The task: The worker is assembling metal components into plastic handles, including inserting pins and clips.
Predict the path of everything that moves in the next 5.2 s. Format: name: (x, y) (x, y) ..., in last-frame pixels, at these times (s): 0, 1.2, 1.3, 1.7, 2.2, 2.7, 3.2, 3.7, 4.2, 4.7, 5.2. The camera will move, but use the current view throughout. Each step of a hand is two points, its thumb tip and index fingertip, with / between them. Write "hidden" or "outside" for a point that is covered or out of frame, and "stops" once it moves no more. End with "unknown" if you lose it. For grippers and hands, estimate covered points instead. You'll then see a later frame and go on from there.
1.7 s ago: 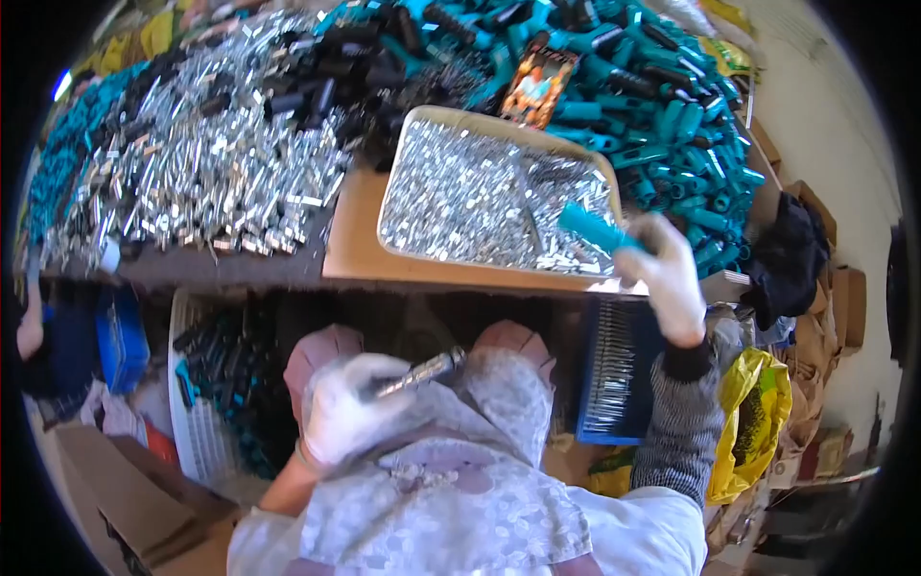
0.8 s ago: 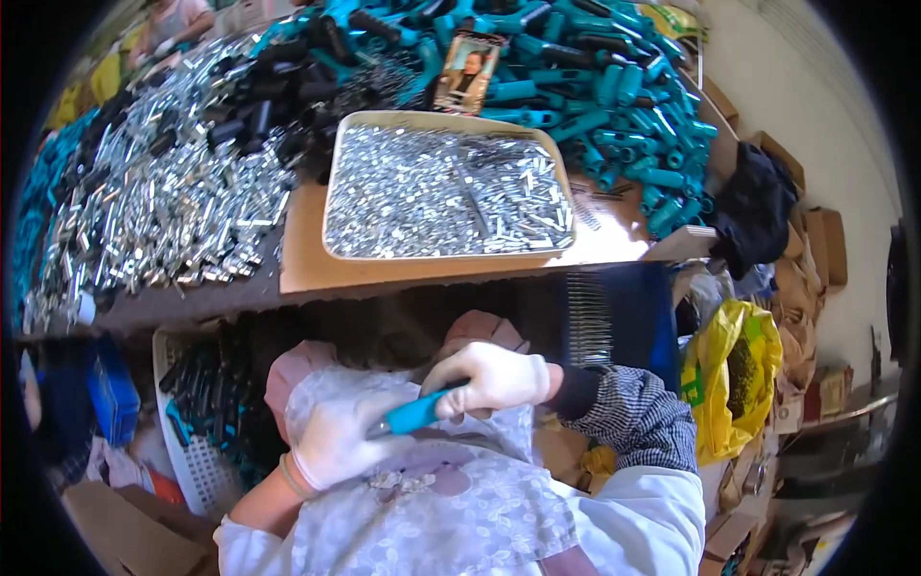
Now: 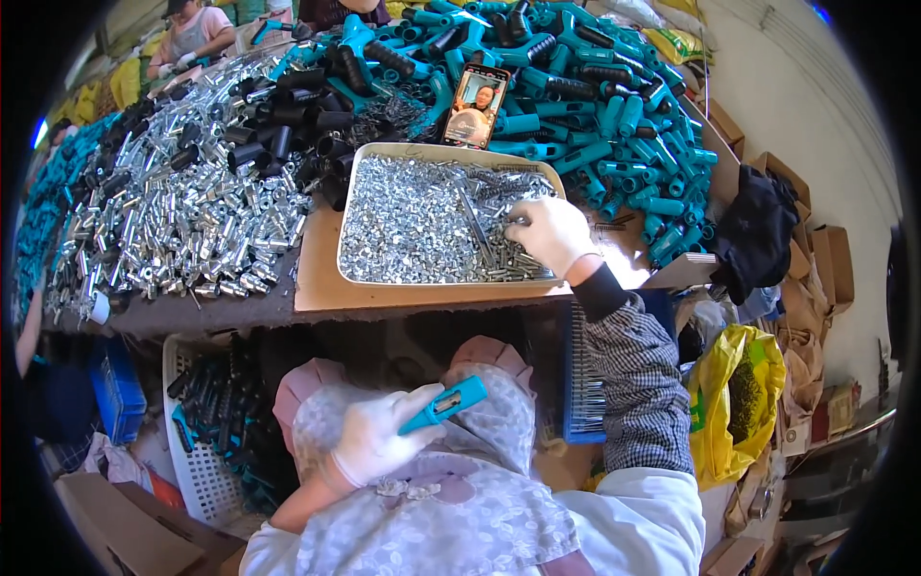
teal plastic sleeve: (445, 406) (389, 406) (384, 411) (395, 416) (400, 386) (385, 383) (381, 386) (378, 397) (387, 390) (387, 366) (376, 371)
left hand: (440, 433)/(438, 387) (409, 416)/(401, 383) (408, 416)/(399, 390) (407, 435)/(404, 399) (388, 411)/(385, 377) (380, 407)/(370, 373) (377, 411)/(369, 372) (384, 411)/(369, 344) (385, 411)/(374, 349) (380, 403)/(370, 364) (369, 408)/(356, 370)
right hand: (511, 230)/(519, 223) (411, 395)/(406, 382) (408, 404)/(404, 387) (412, 417)/(423, 395) (509, 141)/(489, 124) (406, 220)/(412, 210) (410, 232)/(408, 228) (379, 386)/(386, 372) (401, 409)/(390, 377) (448, 199)/(447, 197) (424, 159)/(433, 154)

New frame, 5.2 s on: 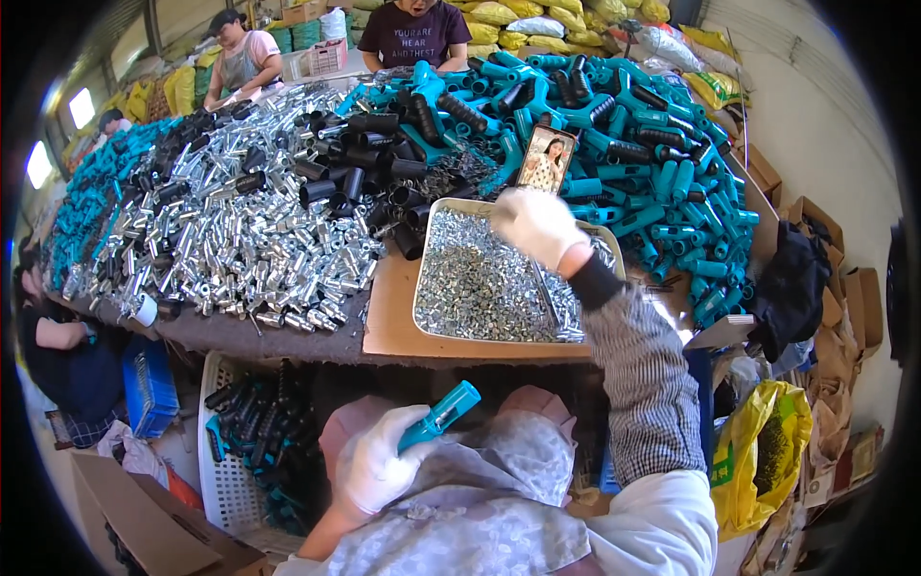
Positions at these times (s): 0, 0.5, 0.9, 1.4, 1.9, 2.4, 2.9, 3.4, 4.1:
metal valve tube: hidden hidden hidden hidden (393, 469) (379, 477) (408, 489) (439, 499) hidden
teal plastic sleeve: (440, 416) (434, 396) (447, 391) (453, 409) (393, 399) (377, 412) (452, 433) (466, 462) hidden
black plastic grip sleeve: hidden hidden hidden hidden hidden (416, 206) (502, 387) (495, 415) (473, 451)
left hand: (428, 449)/(421, 413) (424, 432)/(420, 403) (441, 428)/(432, 394) (441, 436)/(448, 411) (364, 408)/(396, 399) (354, 406)/(384, 410) (435, 429)/(450, 427) (461, 450)/(478, 440) (483, 473)/(474, 430)
right hand: (499, 218)/(506, 213) (496, 292)/(492, 286) (447, 413)/(463, 400) (437, 420)/(444, 390) (437, 212)/(430, 210) (416, 231)/(414, 202) (520, 393)/(506, 358) (529, 408)/(514, 404) (528, 449)/(519, 439)

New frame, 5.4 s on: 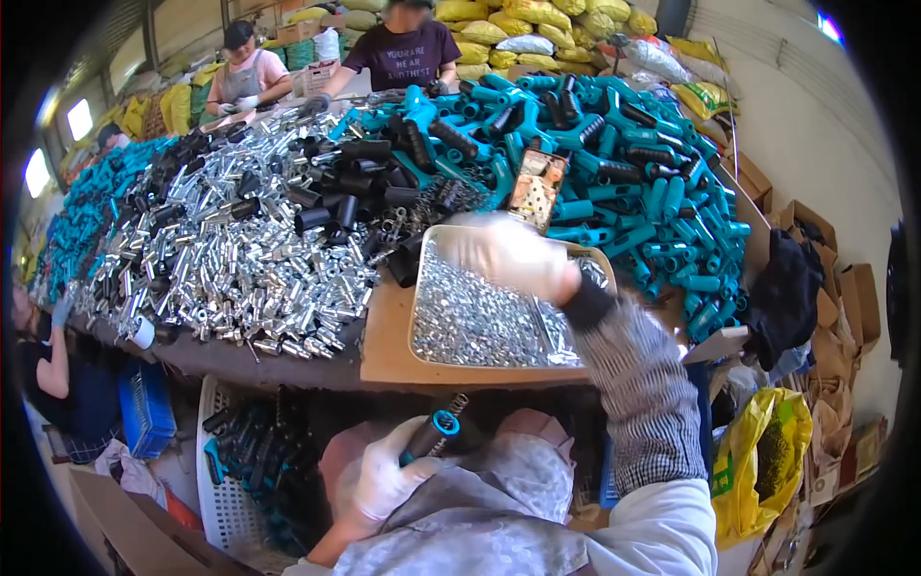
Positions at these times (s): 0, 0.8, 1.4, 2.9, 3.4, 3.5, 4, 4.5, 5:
metal valve tube: hidden hidden hidden (453, 237) (464, 246) (460, 241) (435, 215) (281, 332) (299, 375)
teal plastic sleeve: (429, 438) (432, 433) (413, 481) (452, 266) (462, 267) (455, 271) (441, 265) (339, 377) (349, 408)
black plastic grip sleeve: (427, 436) (419, 442) (438, 468) (451, 301) (462, 300) (454, 299) (447, 302) (392, 410) (385, 426)
teal pistol-shaped handle: hidden (498, 309) (529, 456) (464, 398) (468, 395) (463, 395) (459, 403) (442, 448) (428, 451)
left hand: (449, 466)/(429, 423) (438, 468)/(417, 426) (447, 496)/(435, 454) (436, 345)/(444, 330) (452, 250)/(436, 247) (469, 248)/(440, 237) (457, 237)/(441, 217) (302, 336)/(331, 342) (327, 366)/(330, 375)
right hand: (464, 277)/(458, 269) (522, 304)/(488, 299) (534, 423)/(486, 415) (476, 384)/(450, 363) (480, 360)/(460, 334) (478, 361)/(457, 333) (475, 376)/(459, 337) (432, 459)/(418, 400) (421, 460)/(419, 418)

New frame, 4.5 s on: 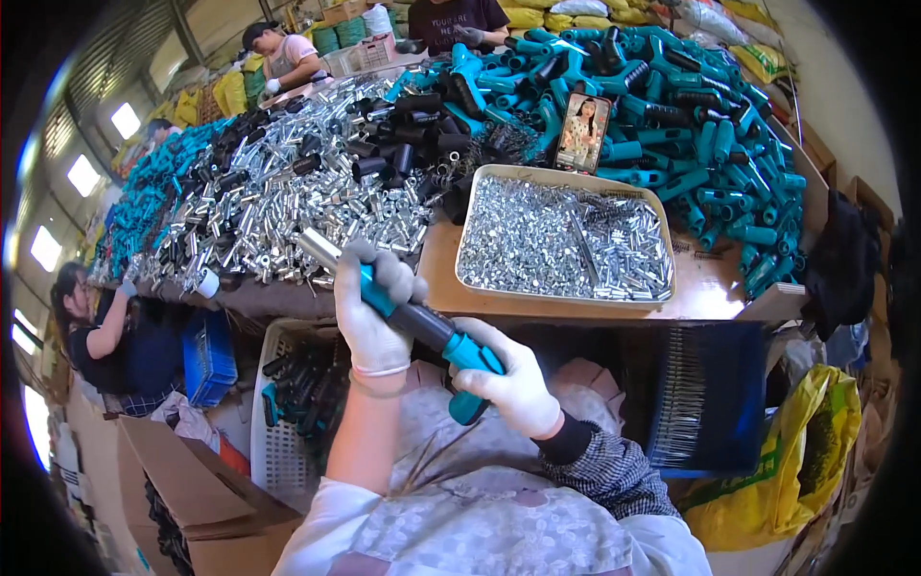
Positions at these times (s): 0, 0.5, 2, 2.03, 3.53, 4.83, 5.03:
metal valve tube: (322, 251) (341, 299) (251, 334) (251, 334) (258, 333) (310, 325) (323, 327)
teal plastic sleeve: (374, 292) (387, 332) (299, 357) (299, 356) (307, 369) (363, 361) (364, 352)
black plastic grip sleeve: (423, 325) (421, 350) (354, 378) (353, 382) (353, 385) (400, 380) (417, 393)
teal pistol-shaped handle: (473, 372) (462, 378) (449, 392) (447, 391) (424, 396) (452, 404) (459, 431)
left hand: (340, 251)/(367, 257) (370, 292)/(373, 301) (296, 341)/(291, 315) (296, 340)/(292, 317) (276, 329)/(291, 326) (344, 322)/(342, 320) (350, 347)/(360, 317)
right hand: (461, 380)/(454, 323) (455, 389)/(454, 342) (507, 358)/(463, 369) (509, 360)/(467, 366) (462, 402)/(439, 380) (439, 436)/(435, 368) (480, 401)/(423, 397)

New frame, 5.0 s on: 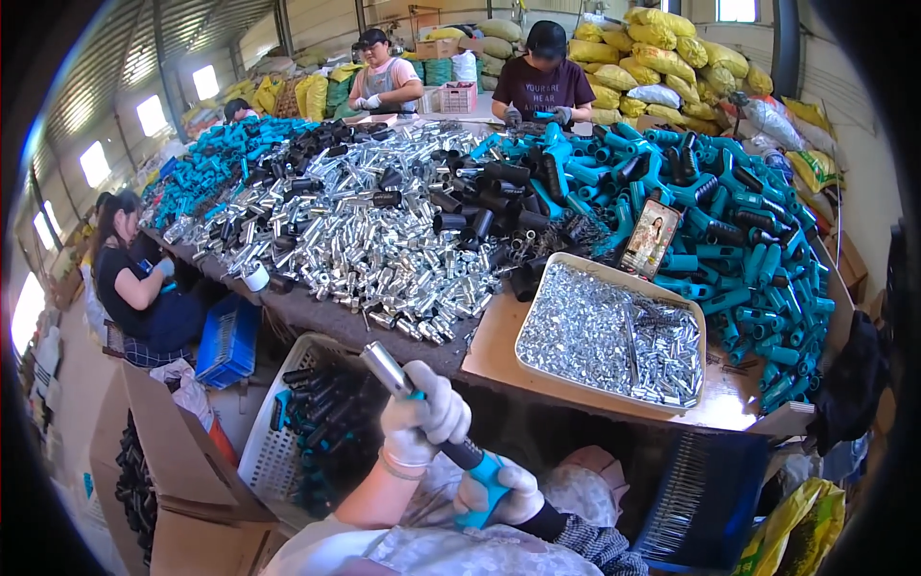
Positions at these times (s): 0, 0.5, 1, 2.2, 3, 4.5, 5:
metal valve tube: (386, 369) (398, 367) (390, 370) (399, 372) (392, 441) (398, 436) (397, 435)
teal plastic sleeve: (420, 402) (435, 413) (427, 414) (437, 413) (421, 457) stops
black plastic grip sleeve: (460, 451) (468, 439) (455, 440) (462, 441) (442, 470) stops
teal pistol-shaped handle: (484, 491) (495, 481) (490, 470) (493, 474) (471, 487) stops
left hand: (414, 396)/(433, 372) (429, 377)/(438, 365) (423, 377)/(427, 372) (436, 383)/(442, 376) (415, 432)/(433, 439) stops
right hand: (513, 469)/(456, 453) (512, 470)/(468, 445) (472, 485)/(475, 438) (473, 487)/(485, 440) (461, 501)/(464, 470) stops

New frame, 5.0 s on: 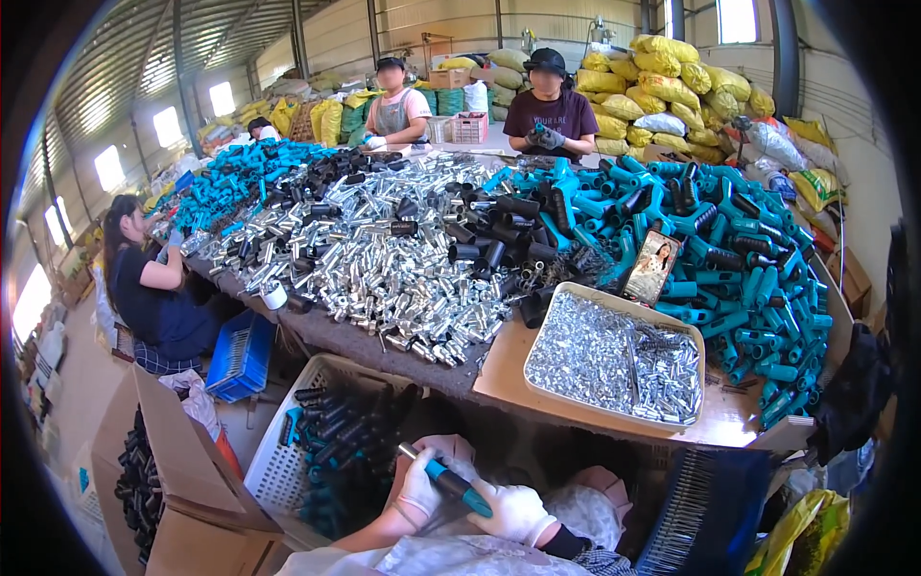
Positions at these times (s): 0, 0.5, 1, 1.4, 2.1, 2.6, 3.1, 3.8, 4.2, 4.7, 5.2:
metal valve tube: (409, 452) (410, 453) (400, 398) (521, 428) (527, 453) (501, 462) (513, 488) (514, 461) (512, 499) (506, 477) (504, 503)
teal plastic sleeve: (435, 469) (435, 470) (437, 445) (528, 465) (541, 475) (529, 478) (539, 491) (540, 497) (540, 501) (536, 502) (532, 503)
black plastic grip sleeve: (453, 484) (454, 484) (464, 466) (534, 499) hidden hidden hidden hidden hidden (598, 493) hidden
teal pistol-shaped handle: (479, 503) (478, 503) (494, 495) (536, 524) (587, 502) (616, 486) (587, 483) (630, 483) (634, 482) (640, 481) (589, 494)
small metal nozzle fitting: hidden hidden hidden hidden (484, 349) (470, 446) (478, 447) (490, 450) (497, 492) (476, 466) (484, 497)
left hand: (432, 453)/(440, 461) (433, 451)/(442, 457) (438, 405)/(433, 410) (507, 447)/(508, 424) (486, 356)/(483, 347) (488, 448)/(483, 445) (486, 494)/(504, 486) (500, 443)/(499, 445) (481, 511)/(498, 505) (484, 473)/(482, 463) (487, 508)/(493, 493)
right hand: (470, 516)/(474, 485) (471, 517)/(475, 487) (471, 513)/(478, 465) (535, 473)/(506, 471) (524, 483)/(526, 443) (512, 482)/(515, 448) (520, 502)/(507, 488) (521, 479)/(524, 461) (524, 513)/(508, 505) (512, 495)/(519, 468) (509, 520)/(497, 508)

